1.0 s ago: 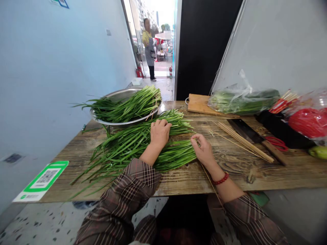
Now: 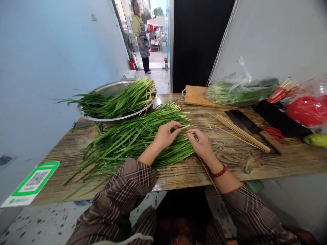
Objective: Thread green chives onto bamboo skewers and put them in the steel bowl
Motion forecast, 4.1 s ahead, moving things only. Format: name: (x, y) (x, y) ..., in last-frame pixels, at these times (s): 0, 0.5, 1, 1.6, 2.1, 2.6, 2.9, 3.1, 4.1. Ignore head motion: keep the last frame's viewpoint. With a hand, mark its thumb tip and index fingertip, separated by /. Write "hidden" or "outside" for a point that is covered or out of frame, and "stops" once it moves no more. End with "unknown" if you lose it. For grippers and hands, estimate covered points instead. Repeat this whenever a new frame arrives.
bunch of green chives: (174, 152) (174, 152) (174, 153) (174, 153) (174, 154) (173, 154) (174, 155) (174, 155) (169, 145)
bamboo skewer: (206, 169) (206, 169) (206, 169) (206, 168) (206, 169) (206, 170) (206, 170) (206, 168) (192, 140)
green chive stalk: (181, 128) (183, 130) (184, 131) (184, 132) (184, 133) (184, 133) (185, 135) (185, 135) hidden
left hand: (179, 130)/(181, 129) (182, 131)/(184, 133) (182, 132)/(185, 133) (182, 133)/(185, 134) (182, 134)/(184, 136) (183, 135)/(186, 136) (184, 136)/(186, 138) (188, 137)/(188, 139) (181, 124)/(180, 129)
right hand: (189, 135)/(186, 134) (189, 135)/(186, 134) (189, 135)/(186, 134) (189, 135)/(186, 134) (189, 136)/(188, 127) (188, 136)/(187, 131) (189, 135)/(188, 134) (192, 133)/(188, 133) (195, 141)/(192, 144)

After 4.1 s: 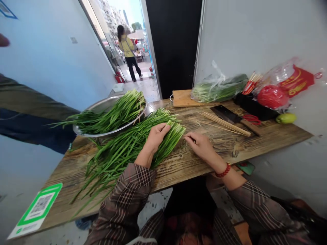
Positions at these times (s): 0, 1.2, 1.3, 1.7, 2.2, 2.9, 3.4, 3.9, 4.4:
bunch of green chives: (165, 146) (163, 148) (162, 148) (165, 151) (168, 147) (165, 150) (159, 136) (148, 143) (161, 111)
bamboo skewer: (184, 138) (190, 135) (190, 135) (189, 138) (194, 138) hidden hidden hidden (212, 139)
left hand: (172, 126)/(172, 130) (173, 122)/(172, 123) (175, 125)/(170, 129) (176, 131)/(169, 135) (179, 129)/(180, 124) (181, 129)/(171, 135) (159, 144)/(159, 139) (188, 141)/(170, 101) (160, 122)/(169, 99)
right hand: (186, 138)/(185, 141) (190, 134)/(186, 137) (189, 135)/(186, 137) (190, 138)/(188, 142) (194, 137)/(193, 142) (180, 128)/(178, 117) (182, 97)/(181, 99) (182, 96)/(181, 97) (210, 81)/(202, 86)

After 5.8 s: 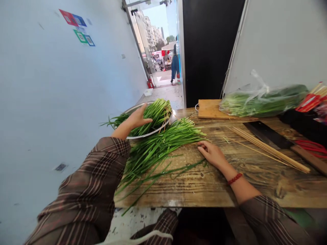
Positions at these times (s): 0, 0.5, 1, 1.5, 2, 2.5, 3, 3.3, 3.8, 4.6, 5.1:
bamboo skewer: hidden hidden hidden hidden (253, 143) (248, 141) (220, 142) (217, 146) (221, 149) (222, 149) (220, 154)
left hand: (151, 120)/(146, 102) (175, 163)/(177, 141) (189, 166)/(190, 155) (193, 151)/(196, 146) (179, 133)/(181, 128) (182, 143)/(184, 141) (190, 139)/(191, 136) (192, 140)/(193, 141) (195, 146)/(196, 147) (194, 146)/(197, 143) (189, 139)/(188, 136)
right hand: (198, 147)/(196, 145) (201, 162)/(200, 162) (225, 139)/(222, 135) (237, 140)/(238, 142) (236, 142)/(238, 144) (239, 134)/(237, 130) (214, 130)/(213, 128) (208, 134)/(207, 134) (208, 137)/(206, 142) (212, 135)/(206, 133) (206, 139)/(201, 138)

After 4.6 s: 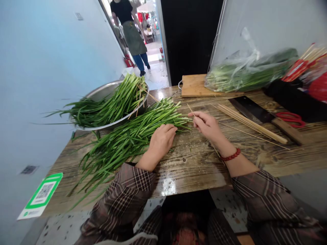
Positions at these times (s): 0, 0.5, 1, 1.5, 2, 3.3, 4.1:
bamboo skewer: (205, 133) (203, 138) (204, 139) (205, 154) (202, 153) (202, 156) (203, 157)
green chive stalk: hidden hidden (175, 120) (172, 123) stops
left hand: (174, 133)/(178, 128) (168, 125)/(168, 122) (168, 126)/(173, 125) (170, 126)/(173, 124) (169, 127)/(172, 127) stops
right hand: (194, 118)/(188, 116) (188, 123)/(182, 122) (191, 121)/(185, 118) (183, 131)/(175, 124) (181, 134)/(171, 127) stops

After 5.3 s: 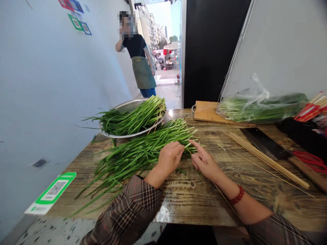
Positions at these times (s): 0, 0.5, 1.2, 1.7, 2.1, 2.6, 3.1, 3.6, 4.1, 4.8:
bamboo skewer: (215, 184) (215, 187) (224, 171) (227, 170) (228, 172) (230, 176) (227, 179) (218, 179) (219, 180) (219, 182)
green chive stalk: (185, 146) (188, 149) (199, 140) (204, 137) (203, 140) (206, 138) (200, 145) (193, 151) stops
green chive stalk: hidden hidden hidden hidden (194, 128) (196, 133) (193, 136) (190, 142) stops
left hand: (184, 150)/(186, 151) (186, 153)/(189, 155) (179, 136)/(181, 133) (192, 134)/(189, 134) (193, 134)/(192, 130) (195, 138)/(193, 136) (193, 140)/(193, 138) (189, 145)/(190, 144) stops
right hand: (192, 156)/(189, 142) (191, 155)/(189, 147) (206, 138)/(205, 139) (212, 134)/(210, 135) (211, 137)/(206, 138) (214, 135)/(210, 136) (203, 145)/(199, 145) (197, 149)/(192, 146) stops

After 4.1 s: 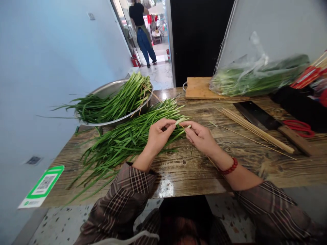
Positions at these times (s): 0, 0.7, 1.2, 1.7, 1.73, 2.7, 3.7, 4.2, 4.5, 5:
green chive stalk: (177, 122) (177, 123) (177, 124) (178, 123) (177, 123) (177, 124) (177, 125) (182, 129) (180, 130) (184, 129)
left hand: (176, 127)/(178, 125) (175, 126)/(177, 126) (175, 127)/(178, 127) (176, 127)/(179, 125) (176, 127)/(179, 125) (176, 127)/(178, 125) (175, 128)/(177, 128) (182, 131)/(183, 132) (183, 132)/(183, 138) (185, 135)/(184, 141)
right hand: (185, 130)/(179, 127) (184, 130)/(178, 127) (184, 130)/(180, 126) (184, 130)/(179, 124) (184, 130)/(179, 124) (185, 131)/(179, 126) (183, 130)/(181, 121) (183, 129)/(184, 127) (183, 128)/(182, 127) (183, 130)/(185, 132)

